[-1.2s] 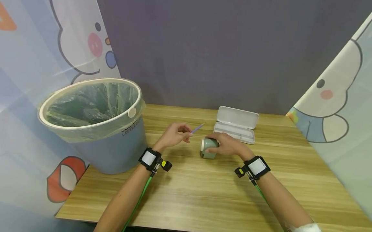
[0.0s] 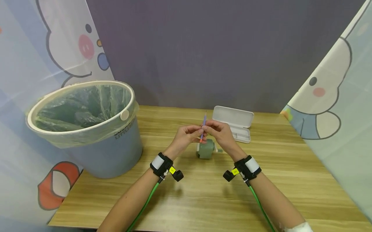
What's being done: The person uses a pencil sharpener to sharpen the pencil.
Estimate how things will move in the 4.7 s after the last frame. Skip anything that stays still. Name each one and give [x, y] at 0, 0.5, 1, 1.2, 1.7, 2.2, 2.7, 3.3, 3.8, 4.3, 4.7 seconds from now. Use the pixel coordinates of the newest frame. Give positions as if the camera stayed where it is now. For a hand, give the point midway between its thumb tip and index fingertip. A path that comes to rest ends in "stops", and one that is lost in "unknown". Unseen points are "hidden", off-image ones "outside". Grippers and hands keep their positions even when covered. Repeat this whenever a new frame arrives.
purple pencil: [203, 129] [219, 114] [232, 117] [229, 123] [226, 128] [230, 130] stops
green pencil sharpener: [206, 149] [206, 149] [206, 149] [206, 149] [206, 149] [206, 149] [206, 149] [205, 147] [206, 147] [207, 139] [205, 140]
left hand: [205, 132] [189, 128] [181, 130] [181, 131] [179, 132] [180, 134] [189, 139] [193, 145] [193, 146] [198, 145] [198, 147]
right hand: [202, 128] [220, 113] [235, 117] [234, 123] [231, 130] [235, 121] [214, 128] [202, 149] [202, 149] [204, 141] [202, 142]

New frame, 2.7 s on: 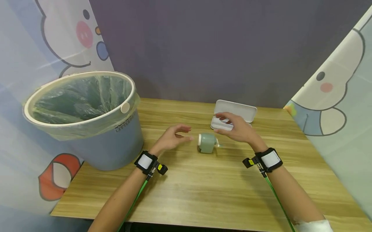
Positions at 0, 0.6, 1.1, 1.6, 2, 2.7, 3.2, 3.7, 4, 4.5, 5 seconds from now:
green pencil sharpener: [207, 143] [207, 142] [208, 142] [209, 135] [207, 136] [207, 136] [210, 135] [214, 134] [216, 140] [216, 145] [214, 144]
transparent shavings drawer: hidden hidden hidden hidden hidden [199, 141] [195, 137] [194, 134] [195, 128] [190, 112] [153, 92]
left hand: [191, 134] [195, 140] [195, 141] [200, 140] [200, 142] [200, 142] [193, 139] [190, 134] [191, 129] [184, 113] [144, 91]
right hand: [216, 123] [203, 144] [204, 145] [205, 137] [204, 138] [204, 138] [206, 137] [212, 136] [214, 141] [213, 145] [212, 144]

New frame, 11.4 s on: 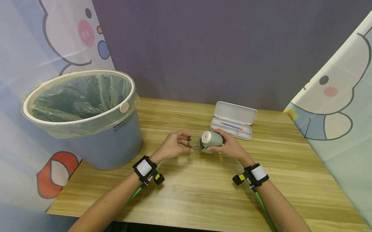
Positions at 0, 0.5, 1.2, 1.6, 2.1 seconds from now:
green pencil sharpener: [212, 140] [211, 142] [205, 141] [204, 141] [202, 146]
left hand: [191, 144] [191, 145] [198, 147] [198, 147] [197, 153]
right hand: [209, 142] [208, 143] [201, 143] [199, 144] [198, 149]

